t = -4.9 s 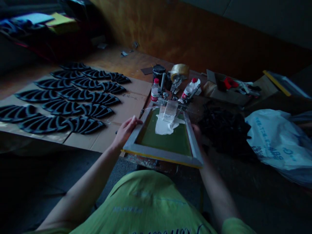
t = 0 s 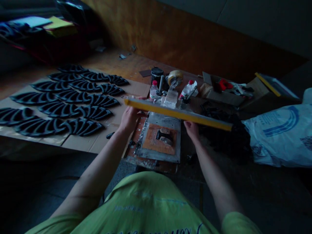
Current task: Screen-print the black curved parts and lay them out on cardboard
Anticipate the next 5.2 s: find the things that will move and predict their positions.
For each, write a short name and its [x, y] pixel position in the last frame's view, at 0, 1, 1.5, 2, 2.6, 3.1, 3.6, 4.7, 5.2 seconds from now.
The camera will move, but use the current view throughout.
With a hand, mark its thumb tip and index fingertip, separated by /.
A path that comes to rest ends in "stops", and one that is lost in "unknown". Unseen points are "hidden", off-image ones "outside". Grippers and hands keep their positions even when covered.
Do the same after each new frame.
screen-printing frame with green mesh: [175, 110] [184, 94] [184, 94] [163, 136] [159, 135] [160, 137] [175, 109] [183, 95] [183, 95]
small ink-covered squeegee: [171, 99] [171, 99] [171, 99] [171, 99] [164, 131] [165, 130] [172, 98] stops
black curved part: [163, 136] [139, 137] [110, 137] stops
black curved part: hidden [194, 157] [165, 137] hidden hidden hidden [163, 136] [101, 142] [103, 140]
black curved part: hidden hidden hidden hidden hidden hidden hidden [200, 129] [160, 135]
right hand: [182, 121]/[183, 122] [201, 160]/[194, 156] [170, 138]/[165, 133] unknown

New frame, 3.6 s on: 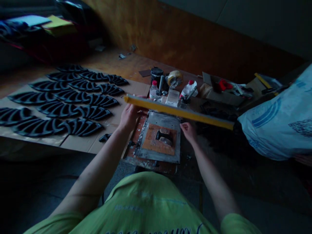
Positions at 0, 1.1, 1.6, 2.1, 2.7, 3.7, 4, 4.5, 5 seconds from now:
screen-printing frame with green mesh: [175, 109] [183, 95] [183, 95] [164, 134] [160, 135] [181, 93] [184, 96] stops
small ink-covered squeegee: [173, 98] [173, 98] [173, 98] [173, 98] [164, 131] hidden hidden hidden hidden
black curved part: [163, 136] [100, 142] [103, 140] stops
black curved part: hidden [200, 129] [160, 135] hidden hidden [163, 136] [159, 133] [93, 148] hidden
black curved part: hidden hidden hidden hidden hidden hidden hidden [205, 133] [199, 131]
left hand: [135, 95]/[145, 99] [106, 140]/[105, 148] [128, 102]/[133, 104] [136, 119]/[142, 121] [142, 136]/[142, 132] [137, 88]/[145, 93] [159, 133]/[159, 139] [101, 144]/[106, 147] unknown
right hand: [181, 125]/[181, 126] [200, 135]/[198, 136] [163, 136]/[159, 135] [186, 122]/[184, 121] [164, 141]/[161, 142] [171, 131]/[174, 131] [162, 137]/[163, 137] [205, 136]/[205, 132] [198, 132]/[199, 129]

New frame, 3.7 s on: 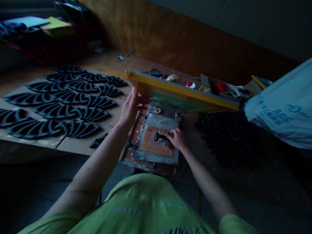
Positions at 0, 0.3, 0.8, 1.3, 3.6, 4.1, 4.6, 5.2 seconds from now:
screen-printing frame with green mesh: [178, 95] [181, 98] [181, 98] [181, 98] [181, 98] [177, 92] [168, 136] [159, 135]
small ink-covered squeegee: hidden hidden hidden hidden [173, 94] [173, 94] [173, 94] [163, 132]
black curved part: [161, 137] [158, 134] [90, 150] hidden hidden hidden hidden hidden
black curved part: hidden hidden [203, 135] [197, 133] hidden [159, 135] hidden hidden
left hand: [134, 90]/[143, 95] [157, 134]/[157, 140] [99, 146]/[104, 149] unknown
right hand: [169, 132]/[173, 133] [160, 138]/[161, 139] [203, 137]/[203, 133] [196, 134]/[197, 130] unknown

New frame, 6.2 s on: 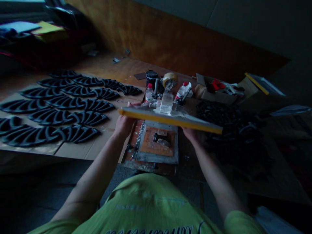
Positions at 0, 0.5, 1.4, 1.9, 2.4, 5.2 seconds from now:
screen-printing frame with green mesh: [168, 115] [177, 96] [177, 96] [177, 96] [162, 134] [179, 97]
black curved part: [161, 138] [151, 137] [130, 127] [123, 135] stops
black curved part: hidden hidden [184, 137] [158, 137] hidden [115, 134]
left hand: [130, 103]/[140, 107] [156, 138]/[157, 144] [133, 134]/[129, 136] [131, 117]/[129, 122] [136, 123]/[139, 124] [120, 135]/[116, 140]

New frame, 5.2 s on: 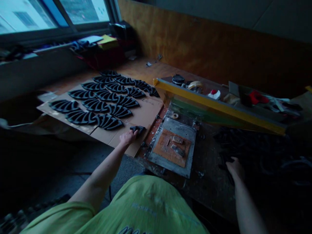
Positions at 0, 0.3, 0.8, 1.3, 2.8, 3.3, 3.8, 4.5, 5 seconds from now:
screen-printing frame with green mesh: [210, 108] [210, 108] [210, 108] [174, 145] [179, 124] [203, 105] [203, 105] [203, 105] [174, 144]
black curved part: [226, 159] [211, 153] [172, 143] hidden [177, 145] [164, 142] hidden hidden [130, 132]
black curved part: hidden hidden hidden hidden hidden hidden [224, 159] [178, 144] hidden
left hand: [139, 131]/[135, 135] [136, 130]/[134, 133] [156, 100]/[159, 102] [156, 129]/[157, 127] unknown
right hand: [226, 162]/[230, 158] [210, 152]/[212, 147] [176, 143]/[173, 141] [201, 136]/[200, 131] [204, 132]/[203, 134] [169, 147]/[170, 147] [221, 155]/[224, 152] [183, 143]/[182, 140] unknown

